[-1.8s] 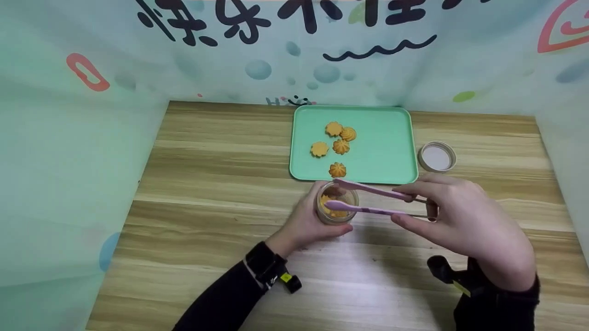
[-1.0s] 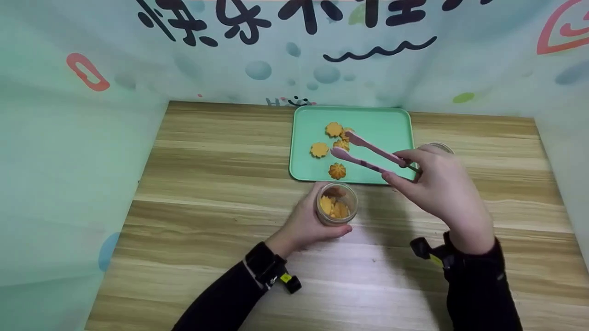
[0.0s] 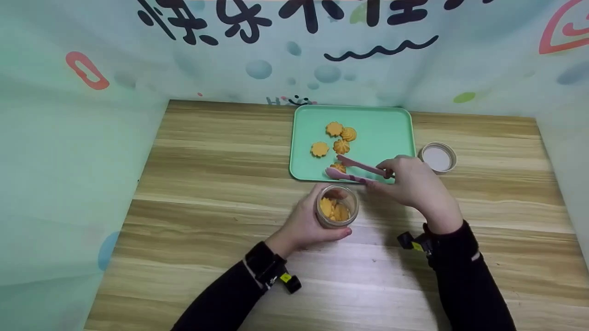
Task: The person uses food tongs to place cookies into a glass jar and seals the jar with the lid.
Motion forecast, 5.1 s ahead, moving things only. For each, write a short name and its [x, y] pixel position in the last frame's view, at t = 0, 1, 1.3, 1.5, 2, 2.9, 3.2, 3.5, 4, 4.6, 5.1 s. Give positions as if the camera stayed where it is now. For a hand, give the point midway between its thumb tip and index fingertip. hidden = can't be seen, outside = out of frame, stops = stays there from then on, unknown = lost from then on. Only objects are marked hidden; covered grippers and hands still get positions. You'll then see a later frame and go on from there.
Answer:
pink food tongs: [364, 174] [388, 156] [388, 154] [392, 149] [379, 150] [380, 153] [382, 149] [388, 156] [390, 199] [384, 202] [385, 198]
flower-shaped golden cookie: [339, 168] [368, 148] [366, 146] [350, 141] [350, 141] [358, 143] [359, 137] [351, 138] [345, 195] [341, 198] hidden
right hand: [372, 173] [395, 162] [397, 159] [401, 154] [387, 153] [388, 157] [393, 155] [402, 161] [404, 200] [397, 202] [397, 199]

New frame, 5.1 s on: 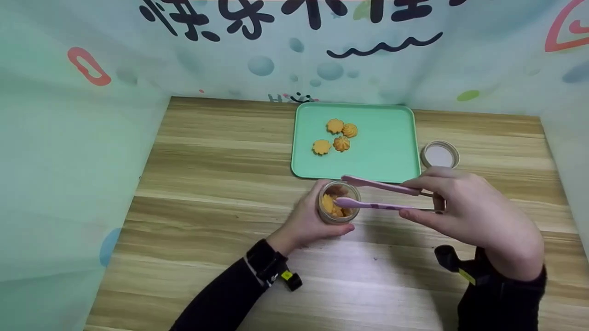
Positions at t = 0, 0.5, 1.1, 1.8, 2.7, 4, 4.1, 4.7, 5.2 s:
pink food tongs: [387, 196] [388, 180] [385, 138] [375, 137] [372, 135] [380, 161] [382, 166] [389, 202] [386, 202]
flower-shaped golden cookie: [350, 131] [350, 131] [350, 131] [350, 131] [353, 126] [342, 144] [342, 152] [344, 197] [343, 197]
right hand: [399, 197] [403, 183] [392, 143] [382, 139] [380, 140] [394, 165] [397, 171] [405, 202] [400, 202]

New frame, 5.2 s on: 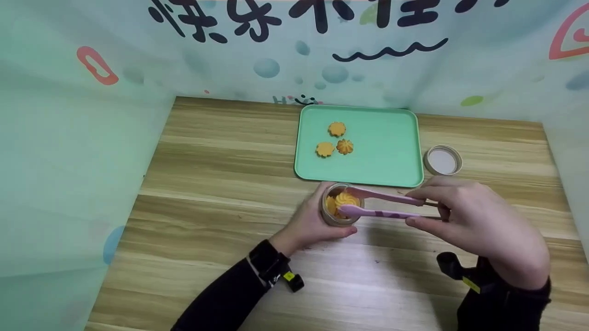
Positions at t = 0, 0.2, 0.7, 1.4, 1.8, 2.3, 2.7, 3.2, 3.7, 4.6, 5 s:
pink food tongs: [390, 205] [390, 206] [389, 207] [388, 196] [384, 168] [374, 152] [371, 153] [370, 156] [370, 154] [373, 155] [376, 155]
flower-shaped golden cookie: [346, 200] [346, 201] [345, 212] stops
right hand: [404, 205] [402, 206] [403, 209] [403, 199] [397, 173] [384, 156] [380, 156] [378, 158] [379, 156] [384, 158] [387, 159]

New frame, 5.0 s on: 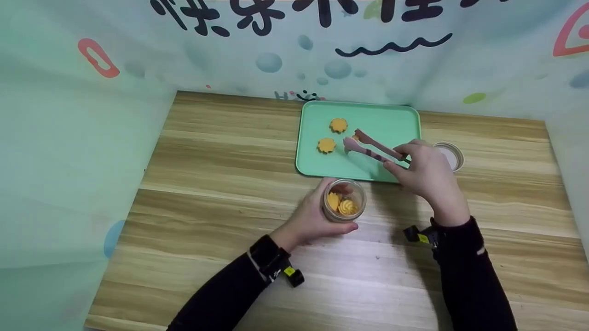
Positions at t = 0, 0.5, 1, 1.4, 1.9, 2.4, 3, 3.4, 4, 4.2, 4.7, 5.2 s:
pink food tongs: [377, 151] [382, 149] [394, 170] [399, 199] [391, 200] [388, 202] [390, 197] [394, 188] [376, 132] [366, 121] [361, 124] [361, 127]
flower-shaped golden cookie: [355, 140] [354, 134] [351, 153] [352, 191] [347, 192] [344, 196] [338, 199] stops
right hand: [389, 155] [392, 154] [413, 176] [416, 199] [407, 201] [402, 201] [406, 198] [406, 190] [385, 136] [376, 126] [369, 128] [368, 129]

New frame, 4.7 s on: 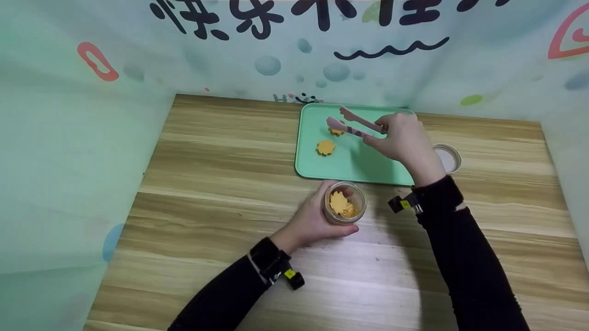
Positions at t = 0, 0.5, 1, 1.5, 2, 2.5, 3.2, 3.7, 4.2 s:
pink food tongs: [360, 126] [359, 130] [357, 134] [359, 135] [372, 136] [403, 154] [395, 202] stops
flower-shaped golden cookie: [337, 129] [337, 129] [337, 124] [334, 125] [342, 125] [363, 138] [346, 199] [346, 206] [346, 211]
right hand: [368, 130] [366, 132] [365, 136] [368, 138] [383, 141] [418, 160] [415, 202] stops

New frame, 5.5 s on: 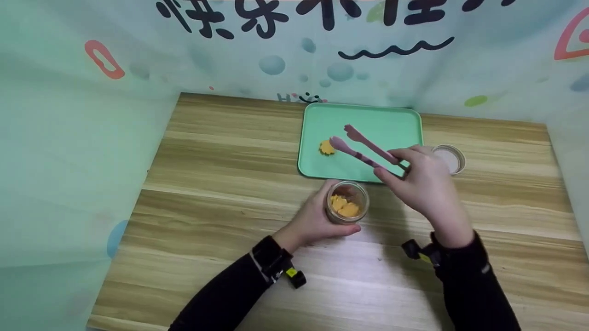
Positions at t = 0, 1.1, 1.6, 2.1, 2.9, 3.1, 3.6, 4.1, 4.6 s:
pink food tongs: [371, 153] [352, 151] [350, 156] [351, 155] [370, 145] [377, 147] [399, 165] [395, 195] [394, 199]
flower-shaped golden cookie: [328, 147] [328, 147] [321, 147] [321, 148] [335, 136] [338, 136] [350, 157] [345, 194] [346, 198]
right hand: [379, 158] [361, 155] [359, 159] [361, 157] [380, 150] [389, 152] [417, 173] [417, 196] [416, 199]

